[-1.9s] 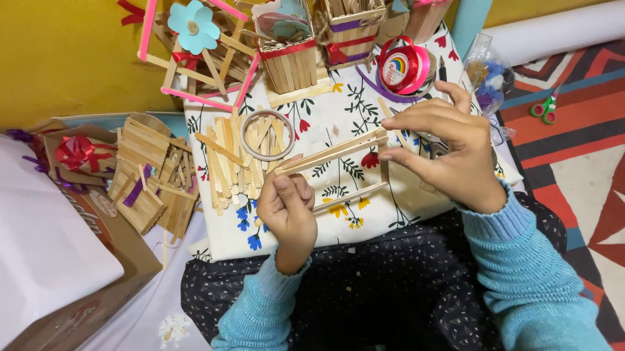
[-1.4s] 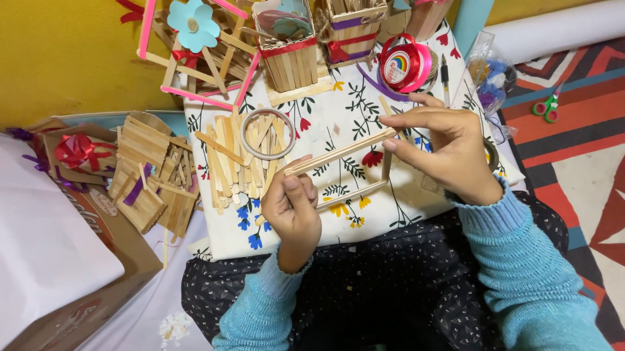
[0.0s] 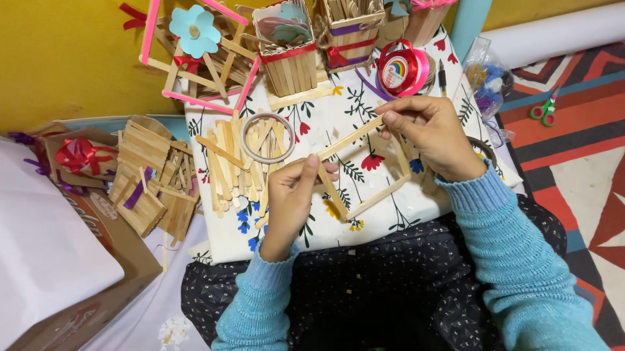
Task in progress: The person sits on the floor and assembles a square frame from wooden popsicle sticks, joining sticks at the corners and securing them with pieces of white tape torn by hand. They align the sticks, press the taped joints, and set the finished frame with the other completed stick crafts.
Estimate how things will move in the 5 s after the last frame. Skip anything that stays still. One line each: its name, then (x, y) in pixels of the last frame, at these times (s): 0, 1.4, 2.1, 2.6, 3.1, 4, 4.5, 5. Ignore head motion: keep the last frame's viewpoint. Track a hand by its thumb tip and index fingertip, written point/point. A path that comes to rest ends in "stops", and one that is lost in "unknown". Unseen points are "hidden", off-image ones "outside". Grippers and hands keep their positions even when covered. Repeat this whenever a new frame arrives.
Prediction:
square popsicle stick frame: (363, 166) (369, 140) (359, 148) (345, 165) stops
white tape roll: (268, 138) (268, 138) (268, 138) (266, 136) (288, 128) (333, 159) (320, 157) (277, 134)
left hand: (315, 156)/(333, 173) (322, 161)/(325, 157) (274, 148)/(277, 147) (294, 163)/(284, 148) (308, 158)/(305, 156) (351, 184)/(355, 153) (336, 181)/(338, 132) (300, 156)/(271, 120)
right hand: (386, 114)/(382, 108) (392, 117)/(390, 104) (395, 115)/(390, 111) (375, 127)/(372, 114) (371, 131)/(366, 118) (377, 135)/(369, 124) (370, 148)/(351, 121) (406, 147)/(411, 145)

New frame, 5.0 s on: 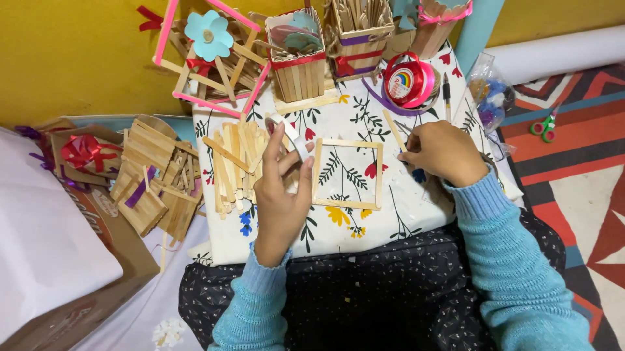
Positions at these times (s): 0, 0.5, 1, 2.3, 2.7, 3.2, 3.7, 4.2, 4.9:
white tape roll: (288, 139) (294, 147) (331, 161) (382, 176) (385, 177) (385, 177) (378, 171) (379, 176) (303, 154)
large dark-handled scissors: (418, 139) (418, 139) (445, 160) (456, 189) (449, 186) (448, 180) (440, 158) (452, 162) (452, 162)
single wooden popsicle stick: (394, 131) (373, 157) (383, 165) (383, 165) (383, 165) (383, 165) (383, 165) (374, 164) (361, 163)
left hand: (308, 162)/(282, 126) (308, 162)/(292, 133) (336, 171)/(334, 150) (380, 197)/(381, 169) (384, 199)/(387, 172) (378, 199)/(375, 159) (373, 192)/(365, 149) (372, 197)/(370, 153) (323, 170)/(330, 144)
right hand: (410, 157)/(415, 155) (400, 167)/(403, 166) (460, 143)/(458, 141) (446, 217)/(472, 188) (444, 210)/(464, 182) (449, 201)/(471, 172) (452, 173)/(455, 154) (375, 162)/(378, 159) (372, 167)/(372, 156)

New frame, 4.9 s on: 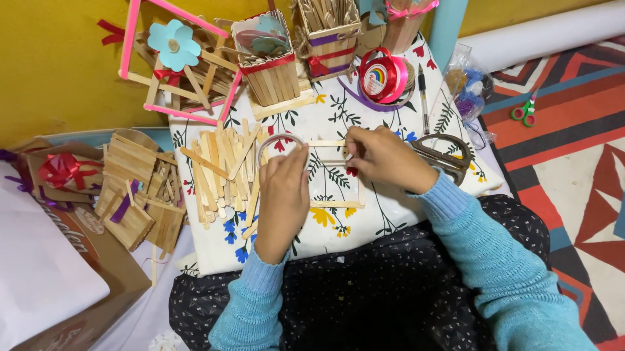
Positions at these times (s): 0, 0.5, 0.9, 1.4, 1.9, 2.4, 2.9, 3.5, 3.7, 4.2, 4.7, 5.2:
white tape roll: (281, 157) (282, 159) (282, 159) (282, 159) (282, 159) (282, 159) (286, 159) (314, 155) (326, 160) (331, 173) stops
large dark-handled scissors: (430, 154) (430, 154) (430, 154) (430, 154) (430, 154) (430, 154) (430, 154) (430, 154) (430, 154) (421, 154) (430, 156) (409, 168)
single wooden popsicle stick: (344, 163) (347, 149) (356, 145) (352, 142) (349, 140) (351, 153) (360, 167) (379, 175) stops
left hand: (305, 172)/(310, 146) (325, 167)/(326, 162) (328, 174)/(332, 168) (332, 175)/(336, 170) (331, 175)/(334, 170) (328, 175)/(331, 175) (314, 158)/(312, 160) (325, 181)/(326, 170) (337, 188)/(326, 160) (342, 186)/(335, 160) stops
right hand: (354, 166)/(353, 155) (339, 163)/(343, 157) (337, 169)/(341, 168) (339, 166)/(342, 164) (337, 166)/(338, 164) (332, 167)/(338, 143) (357, 168)/(359, 167) (335, 172)/(330, 155) (339, 171)/(338, 167) (443, 169)/(447, 154) (424, 177)/(452, 147) (401, 195)/(424, 160)

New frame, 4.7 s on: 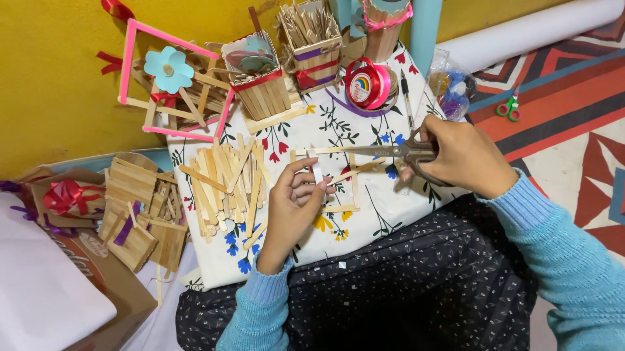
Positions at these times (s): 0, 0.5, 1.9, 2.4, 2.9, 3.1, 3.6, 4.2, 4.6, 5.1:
white tape roll: (315, 172) (316, 174) (321, 171) (327, 174) (292, 174) (272, 173) stops
large dark-handled scissors: (407, 151) (387, 164) (404, 132) (397, 141) stops
single wooden popsicle stick: (355, 172) (355, 172) (355, 172) (355, 172) (355, 172) (350, 171) (314, 145) (319, 166) (325, 146) (323, 142)
left hand: (323, 186)/(316, 160) (325, 187)/(317, 162) (326, 190)/(313, 155) (331, 194)/(321, 158) (305, 187)/(287, 140) (290, 189)/(294, 161) (317, 175)/(323, 174) (307, 175)/(309, 171) (311, 172)/(316, 167) (316, 176)/(321, 171)
right hand: (405, 172)/(429, 141) (383, 191)/(403, 156) (417, 145)/(421, 127) (354, 158)/(350, 153) (350, 163)/(347, 145) (376, 173)/(360, 155) (333, 155)/(340, 89) (345, 167)/(322, 135) (322, 168)/(322, 165) (323, 168)/(324, 167)

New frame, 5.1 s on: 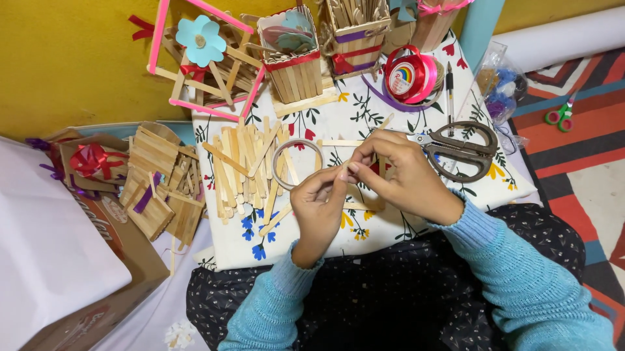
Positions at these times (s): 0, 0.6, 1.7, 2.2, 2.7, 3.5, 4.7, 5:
single wooden popsicle stick: (368, 143) (364, 148) (298, 170) (295, 184) (301, 185) (299, 185) (365, 171) (325, 186)
left hand: (344, 173)/(350, 168) (335, 173)/(339, 171) (337, 170)/(337, 164) (334, 173)/(335, 174) (336, 176)/(339, 176) (331, 176)/(334, 170) (352, 202)/(355, 201) (333, 188)/(339, 154)
right hand: (353, 166)/(354, 165) (350, 166)/(370, 169) (351, 169)/(344, 172) (346, 168)/(345, 160) (348, 168)/(346, 161) (344, 167)/(347, 162) (392, 144)/(384, 130) (369, 154)/(366, 145)

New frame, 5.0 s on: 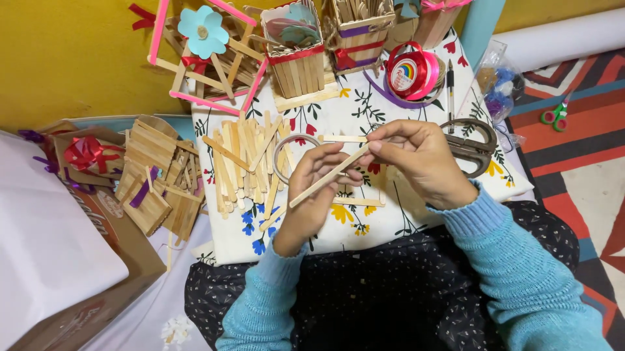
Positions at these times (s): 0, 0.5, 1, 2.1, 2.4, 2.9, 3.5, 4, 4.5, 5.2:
single wooden popsicle stick: (330, 175) (320, 186) (319, 186) (306, 167) (305, 164) (314, 177) (312, 177) (310, 172) (326, 169) (375, 116)
left hand: (335, 180)/(343, 146) (344, 168)/(345, 165) (343, 167)/(344, 168) (336, 161)/(341, 163) (323, 158)/(329, 159) (342, 168)/(345, 165) (340, 166)/(343, 162) (341, 168)/(344, 166) (349, 165)/(353, 166) (318, 174)/(316, 170)
right hand: (372, 147)/(369, 138) (355, 162)/(355, 148) (357, 160)/(355, 147) (356, 153)/(359, 159) (391, 139)/(395, 136) (358, 168)/(351, 163) (363, 165)/(350, 159) (356, 166)/(361, 165) (429, 137)/(412, 123) (381, 119)/(377, 114)

